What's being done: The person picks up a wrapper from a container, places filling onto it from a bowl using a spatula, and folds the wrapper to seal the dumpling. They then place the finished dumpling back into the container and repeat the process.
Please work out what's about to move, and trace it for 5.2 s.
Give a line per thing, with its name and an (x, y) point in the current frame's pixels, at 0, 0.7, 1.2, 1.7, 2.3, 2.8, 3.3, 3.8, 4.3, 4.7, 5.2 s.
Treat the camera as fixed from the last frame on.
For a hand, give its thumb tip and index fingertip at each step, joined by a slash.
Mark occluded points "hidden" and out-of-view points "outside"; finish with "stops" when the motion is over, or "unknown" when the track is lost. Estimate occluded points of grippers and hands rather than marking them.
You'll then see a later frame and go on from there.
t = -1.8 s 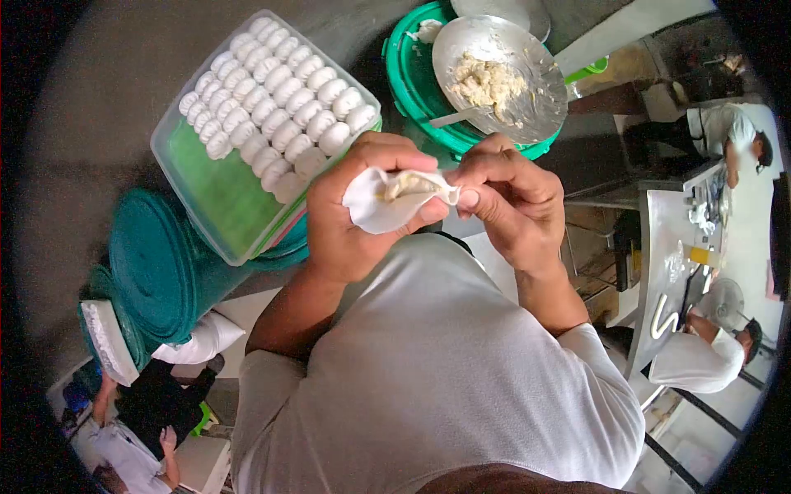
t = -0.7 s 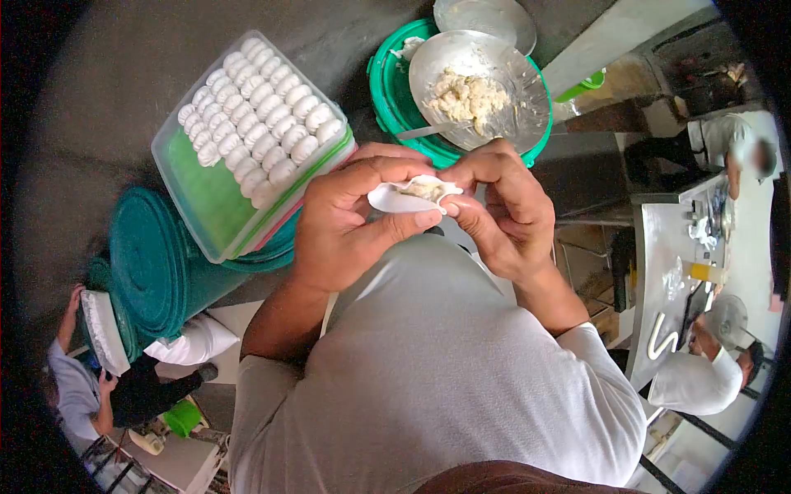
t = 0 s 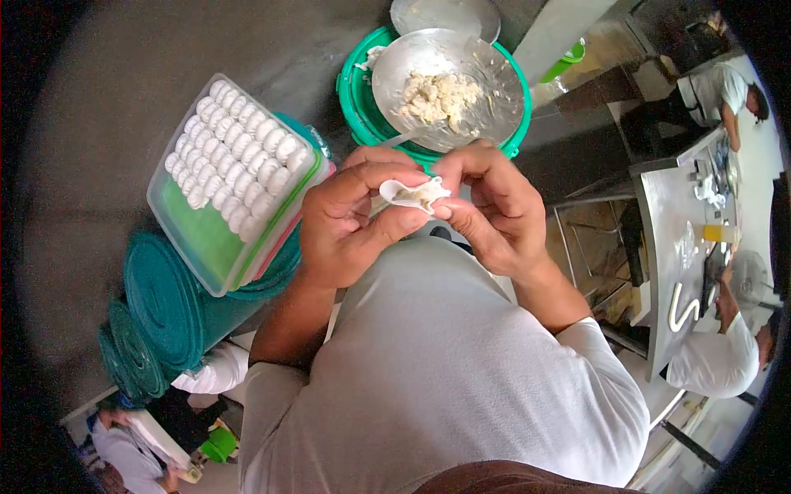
white dumpling: (415, 194) (425, 193) (429, 188) (441, 187) (392, 157) (312, 177) (188, 230) (173, 242) (202, 209) stops
left hand: (422, 212)/(415, 176) (417, 201)/(410, 167) (418, 178)/(416, 160) (424, 170)/(425, 157) (376, 147)/(379, 120) (312, 191)/(301, 152) (190, 240)/(174, 218) (172, 249)/(161, 236) (197, 214)/(189, 201) (203, 212)/(190, 197) (198, 220)/(174, 205)
right hand: (436, 198)/(443, 183) (429, 207)/(443, 188) (439, 191)/(447, 171) (447, 179)/(448, 164) (419, 155)/(407, 123) (315, 152)/(338, 168) (193, 215)/(216, 205) (196, 204)/(162, 172) (205, 183)/(184, 144) unknown

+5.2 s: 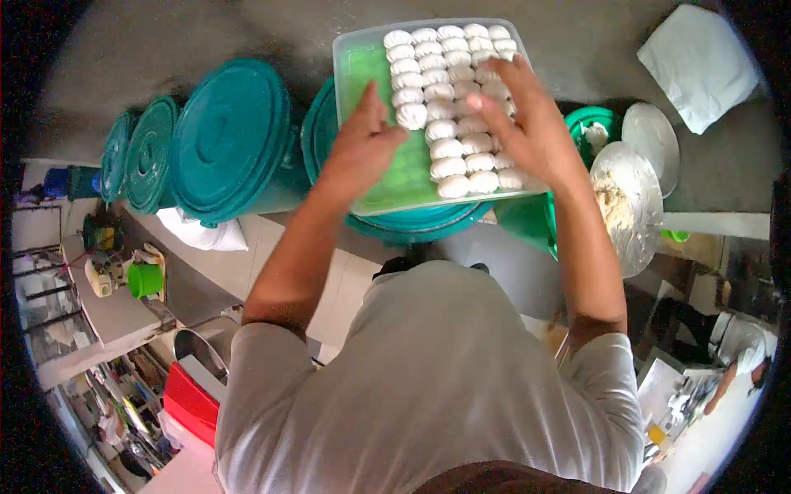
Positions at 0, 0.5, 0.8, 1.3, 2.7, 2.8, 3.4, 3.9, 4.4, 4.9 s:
left hand: (408, 128)/(379, 82) (430, 92)/(417, 62) (414, 133)/(396, 69) (538, 175)/(526, 108) (647, 296)/(644, 300) (639, 285)/(638, 284) (650, 326)/(643, 329) (648, 316)/(642, 320) (619, 371)/(636, 371) (656, 336)/(674, 308)
right hand: (473, 102)/(487, 63) (502, 200)/(512, 163) (544, 238)/(556, 206) (613, 270)/(607, 231) (628, 280)/(616, 278) (621, 269)/(609, 270) (636, 310)/(625, 308) (634, 303)/(620, 297) (650, 329)/(650, 296) (667, 389)/(672, 343)

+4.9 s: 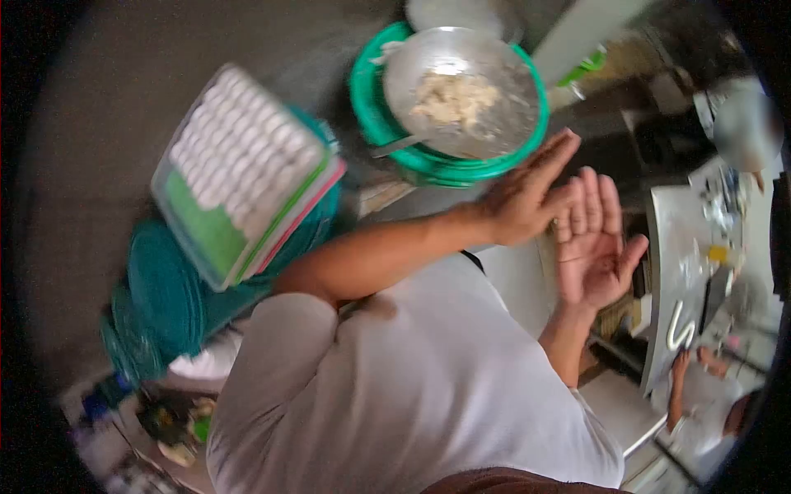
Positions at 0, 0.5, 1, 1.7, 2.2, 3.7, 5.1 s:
metal spatula: (405, 143) (409, 115) (422, 107) (438, 108) (420, 88) (433, 114) (414, 132)
left hand: (572, 186)/(574, 135) (418, 132)/(416, 115) (414, 131)/(410, 130) (414, 112)/(431, 105) (397, 91)/(408, 90) (419, 122)/(424, 115) (561, 383)/(649, 266)
right hand: (649, 236)/(604, 176) (530, 162)/(524, 159) (520, 134)/(522, 130) (520, 138)/(529, 126) (522, 138)/(529, 126) (531, 141)/(527, 126) (493, 214)/(483, 165)

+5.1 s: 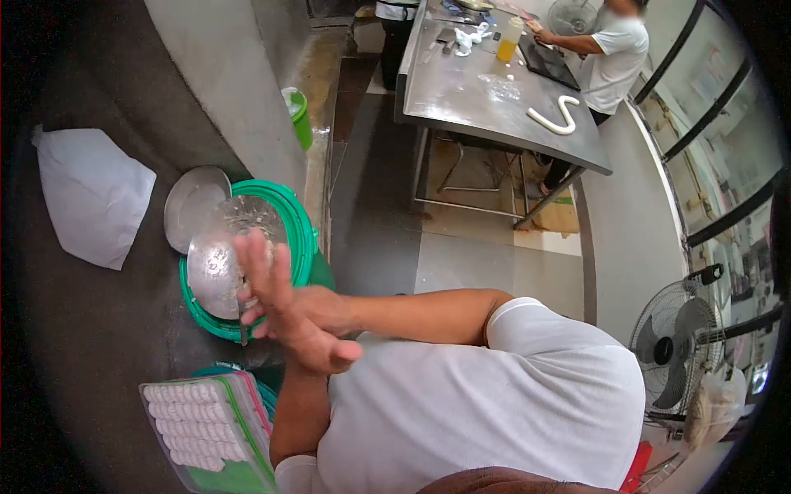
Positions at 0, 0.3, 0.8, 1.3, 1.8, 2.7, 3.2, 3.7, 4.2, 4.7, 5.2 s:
left hand: (354, 357)/(275, 249) (314, 285)/(249, 216) (302, 308)/(305, 307) (300, 321)/(307, 323) (315, 273)/(325, 261) (347, 283)/(351, 275) (325, 394)/(327, 394) (350, 430)/(355, 430) (355, 433)/(360, 433) (361, 437)/(367, 437) (366, 436)/(370, 435)
right hand: (267, 319)/(247, 302) (275, 292)/(251, 285) (332, 272)/(328, 276) (316, 256)/(305, 285) (325, 284)/(317, 297) (361, 241)/(354, 259) (456, 321)/(454, 319) (472, 345)/(468, 342) (470, 352)/(465, 350) (463, 351)/(459, 350) (463, 344)/(456, 345)

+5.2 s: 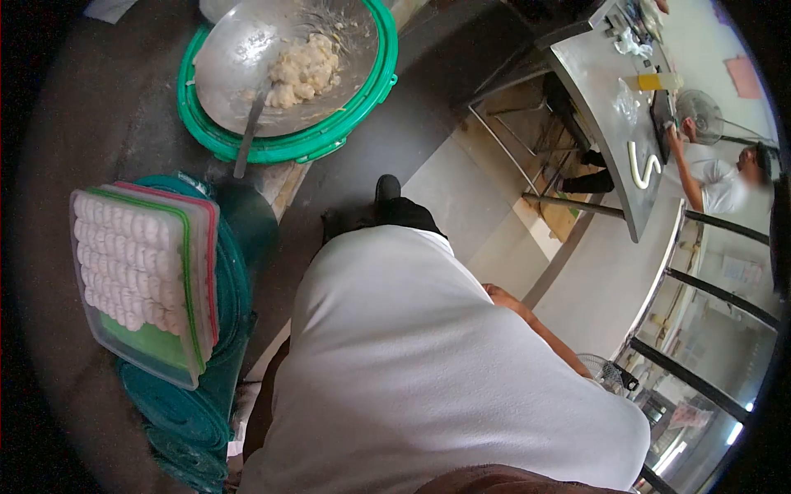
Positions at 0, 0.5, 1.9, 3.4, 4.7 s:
left hand: (301, 316)/(305, 318) (304, 324)/(308, 325) (328, 240)/(331, 238) (298, 318)/(301, 314) (297, 304)/(301, 306)
right hand: (469, 298)/(458, 291) (489, 298)/(472, 293) (380, 233)/(380, 235) (459, 266)/(462, 260) (446, 261)/(451, 254)

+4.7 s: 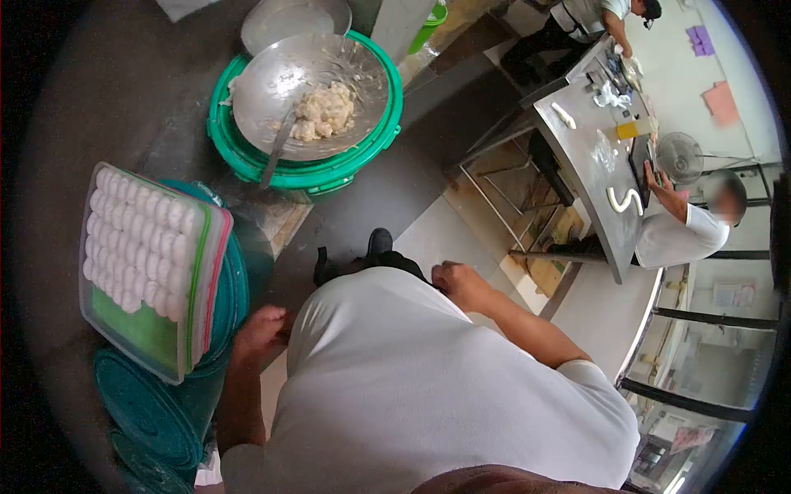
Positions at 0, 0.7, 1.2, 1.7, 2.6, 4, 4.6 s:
white dough wrappers: (564, 115) (564, 115) (564, 115) (562, 109) (547, 109) (260, 167) (277, 160)
left hand: (295, 318)/(298, 321) (315, 277)/(313, 284) (375, 235)/(380, 245) (406, 206)/(404, 216) (399, 216)/(394, 219) (255, 182)/(257, 180) (252, 172)/(252, 159)
right hand: (436, 289)/(441, 283) (390, 270)/(391, 266) (468, 198)/(463, 195) (564, 114)/(568, 106) (558, 104)/(545, 97) (269, 178)/(263, 154) (296, 149)/(285, 140)

